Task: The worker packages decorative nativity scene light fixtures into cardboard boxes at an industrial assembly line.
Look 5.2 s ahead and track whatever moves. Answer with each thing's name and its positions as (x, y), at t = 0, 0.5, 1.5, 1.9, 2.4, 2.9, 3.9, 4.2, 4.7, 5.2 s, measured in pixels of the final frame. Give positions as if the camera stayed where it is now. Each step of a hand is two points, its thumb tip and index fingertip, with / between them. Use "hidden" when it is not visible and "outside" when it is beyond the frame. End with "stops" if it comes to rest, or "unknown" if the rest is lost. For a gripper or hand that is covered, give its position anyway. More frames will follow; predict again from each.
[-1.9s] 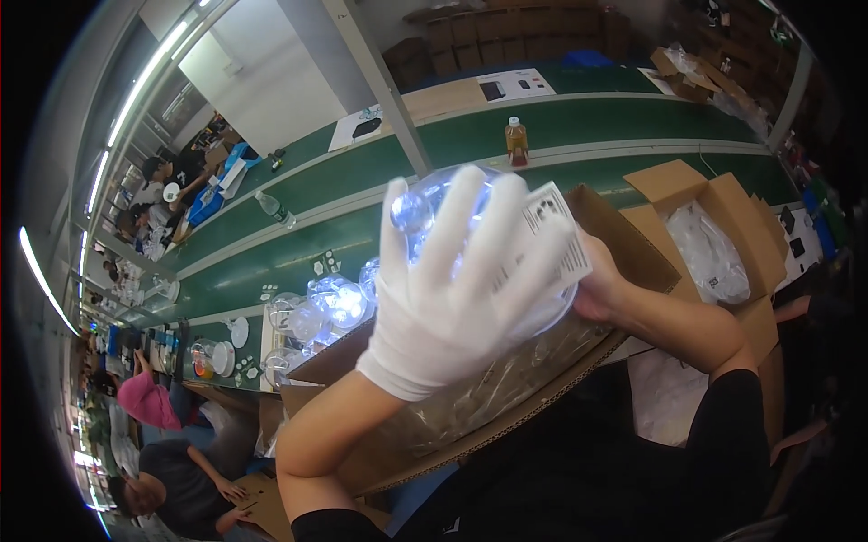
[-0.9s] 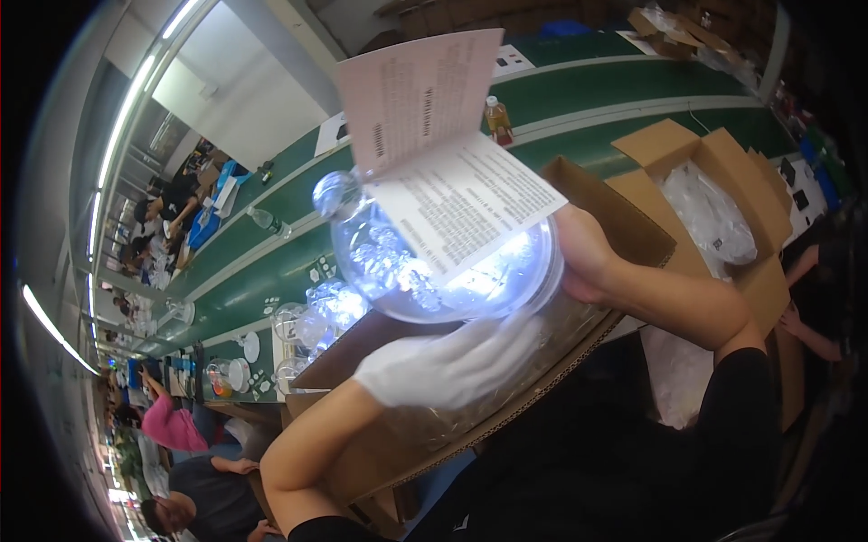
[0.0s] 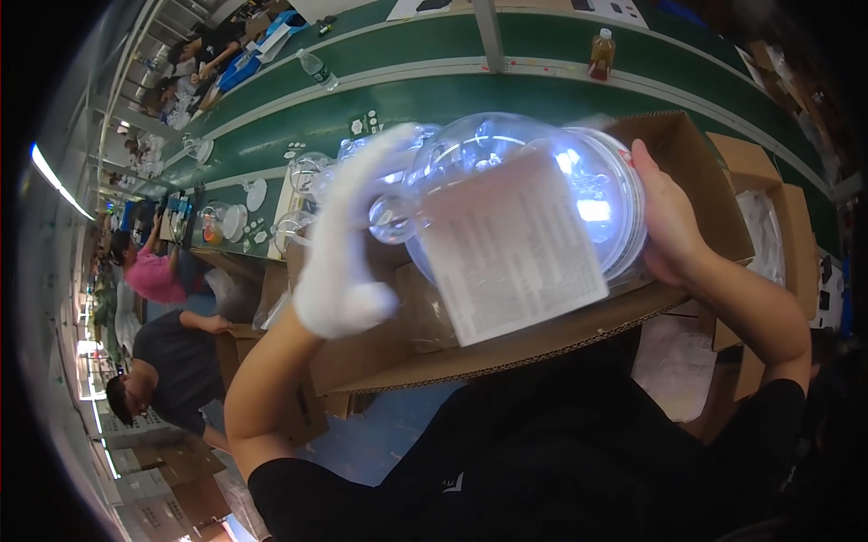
clear light-up nativity cloche with tag: (515, 203) (443, 245) (438, 275) (442, 273) (440, 295) (426, 336) (382, 371) (385, 379) (390, 319) (390, 310)
clear plastic packing liner: (431, 309) (431, 309) (431, 309) (431, 309) (431, 309) (431, 309) (513, 335) (445, 362) (530, 285) (499, 304)
left hand: (358, 300)/(359, 130) (316, 255)/(332, 242) (323, 338)/(368, 335) (321, 391)/(349, 373) (354, 372)/(337, 347) (331, 360)/(309, 344) (365, 408)/(368, 398) (381, 402)/(369, 390) (386, 295)/(371, 282) (402, 289)/(393, 274)
right hand: (633, 141)/(590, 161) (561, 161)/(521, 188) unknown

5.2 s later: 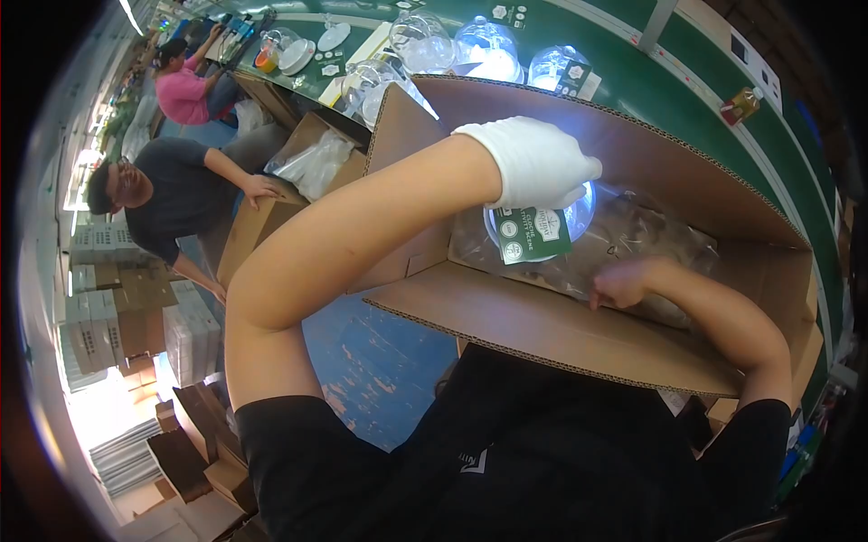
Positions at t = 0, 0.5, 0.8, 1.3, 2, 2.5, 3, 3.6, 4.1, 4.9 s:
clear light-up nativity cloche with tag: (545, 203) (549, 207) (549, 211) (538, 215) (538, 211) (537, 208) (512, 242) (536, 252) (536, 255) (519, 238)
clear plastic packing liner: (624, 247) (629, 239) (635, 242) (628, 250) (629, 244) (622, 247) (607, 264) (608, 269) (617, 283) (602, 272)
left hand: (573, 192)/(562, 175) (582, 188)/(570, 173) (569, 189)/(569, 184) (561, 194)/(559, 189) (558, 189)/(559, 186) (556, 186)/(554, 182) (530, 293)/(532, 285) (546, 309)/(553, 296) (544, 309)/(550, 297) (517, 248)/(525, 241)
right hand: (604, 301)/(593, 302) (463, 280)/(472, 258) (449, 268)/(458, 268) (482, 286)/(481, 267) (515, 291)/(526, 288) (571, 290)/(562, 280) (530, 201)/(521, 197) (464, 189)/(461, 178) (484, 195)/(476, 192) (476, 148)/(452, 187)

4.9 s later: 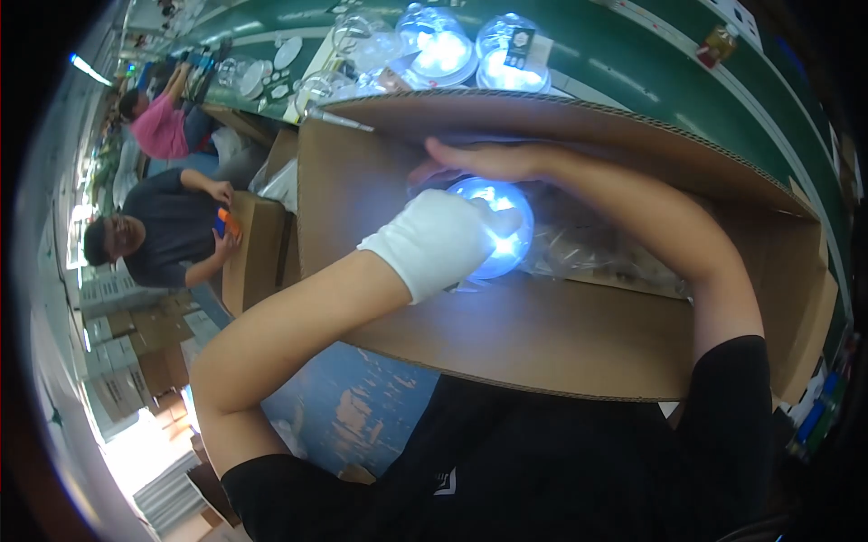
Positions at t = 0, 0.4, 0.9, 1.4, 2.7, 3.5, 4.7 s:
clear light-up nativity cloche with tag: (486, 228) (477, 228) (488, 221) (475, 225) (491, 203) (482, 206) (479, 201)
clear light-up nativity cloche with tag: outside outside outside outside outside outside (581, 7)
clear plastic packing liner: (576, 253) (577, 251) (584, 252) (576, 250) (610, 209) (581, 221) (583, 234)
left hand: (485, 238)/(493, 230) (467, 234)/(472, 224) (461, 244)/(472, 240) (460, 234)/(469, 231) (484, 206)/(499, 193) (485, 208)/(479, 182) outside
right hand: (423, 143)/(416, 183) (401, 166)/(408, 197) (410, 160)/(398, 170) (410, 165)/(418, 179) (596, 284)/(575, 274) (624, 239)/(612, 224) (722, 178)/(742, 156)

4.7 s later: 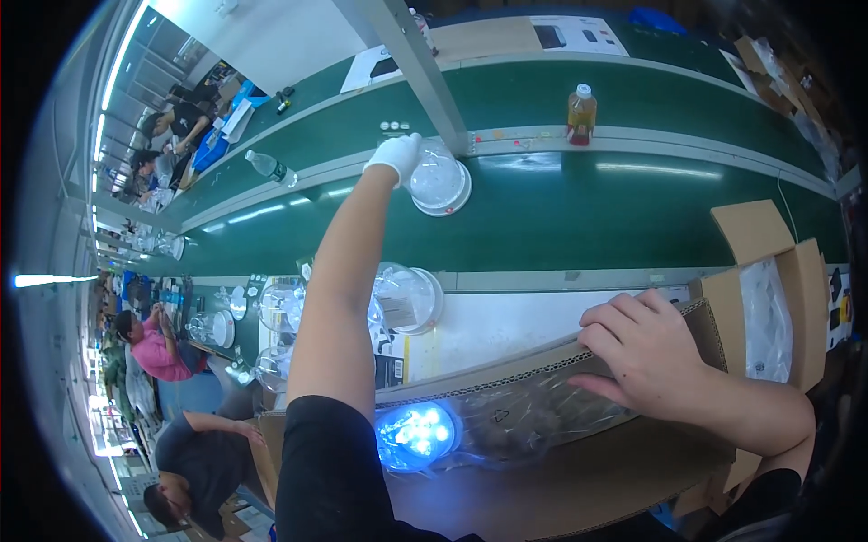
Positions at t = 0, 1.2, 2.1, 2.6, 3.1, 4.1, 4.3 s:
clear light-up nativity cloche with tag: (435, 176) (492, 519) (626, 375) (617, 466) (543, 468) (492, 430) (541, 392)
right hand: (579, 381)/(597, 343) (688, 390)/(607, 363) (726, 417)/(673, 380) (697, 413)/(637, 410) (691, 423)/(626, 411) (706, 439)/(643, 405) (725, 420)/(663, 385)

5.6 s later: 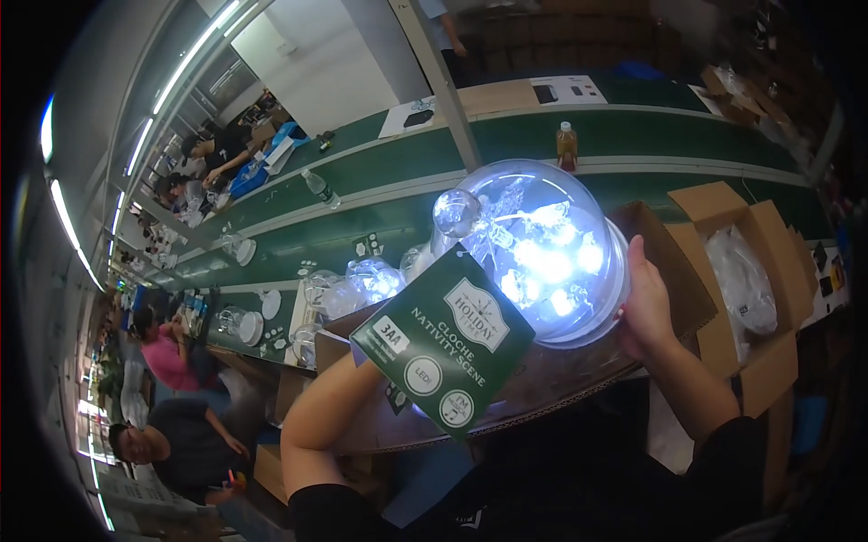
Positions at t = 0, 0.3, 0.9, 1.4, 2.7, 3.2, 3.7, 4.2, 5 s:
clear light-up nativity cloche with tag: (536, 253) (523, 247) (519, 259) (480, 234) (543, 318) (519, 344) (518, 354) (524, 357) (527, 355)
clear plastic packing liner: (543, 367) (543, 367) (543, 367) (543, 367) (583, 360) (581, 348) (570, 346) (579, 349) (579, 353)
left hand: (457, 248)/(439, 194) (236, 276)/(354, 185) (380, 281)/(390, 212) (355, 201)/(367, 194) (545, 292)/(528, 295) (522, 316)/(505, 322) (495, 343)/(481, 352) (510, 379)/(505, 365) (518, 375)/(515, 363)
right hand: (635, 237)/(591, 249) (641, 236)/(598, 238) (641, 247)/(603, 240) (543, 366)/(586, 262) (621, 312)/(616, 316) (612, 315)/(597, 312) (579, 327)/(582, 316) (570, 315)/(569, 307) (568, 313)/(568, 308)

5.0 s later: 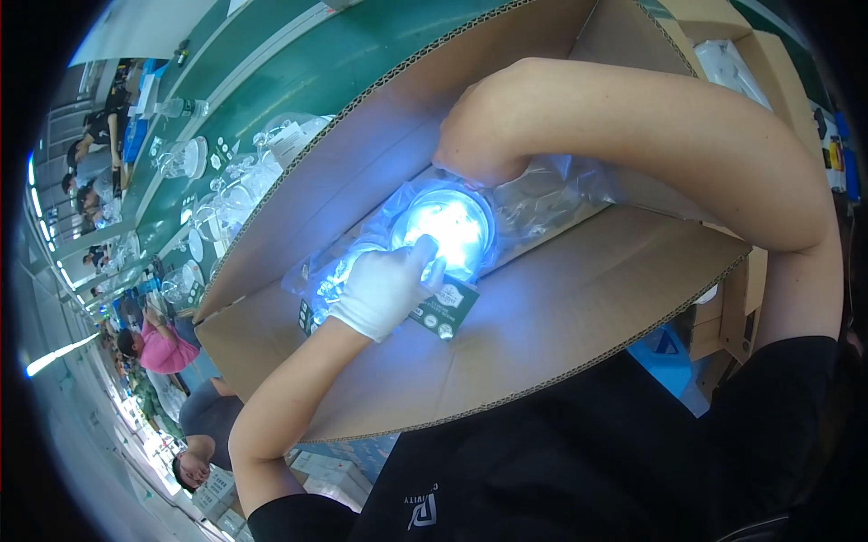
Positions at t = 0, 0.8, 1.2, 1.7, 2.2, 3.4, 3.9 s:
clear plastic packing liner: (522, 210) (511, 208) (524, 183) (546, 176) (536, 186) (528, 174) (532, 168)
left hand: (436, 264)/(426, 251) (447, 246)/(434, 231) (457, 252)/(456, 232) (457, 256)/(464, 229) (444, 249)/(453, 235) (455, 258)/(451, 228) (455, 254)/(459, 224)
right hand: (485, 170)/(488, 156) (498, 166)/(501, 149) (590, 185)/(587, 170) (612, 148)/(594, 133) (600, 208)/(592, 184) (605, 224)/(603, 206) (588, 232)/(587, 224)

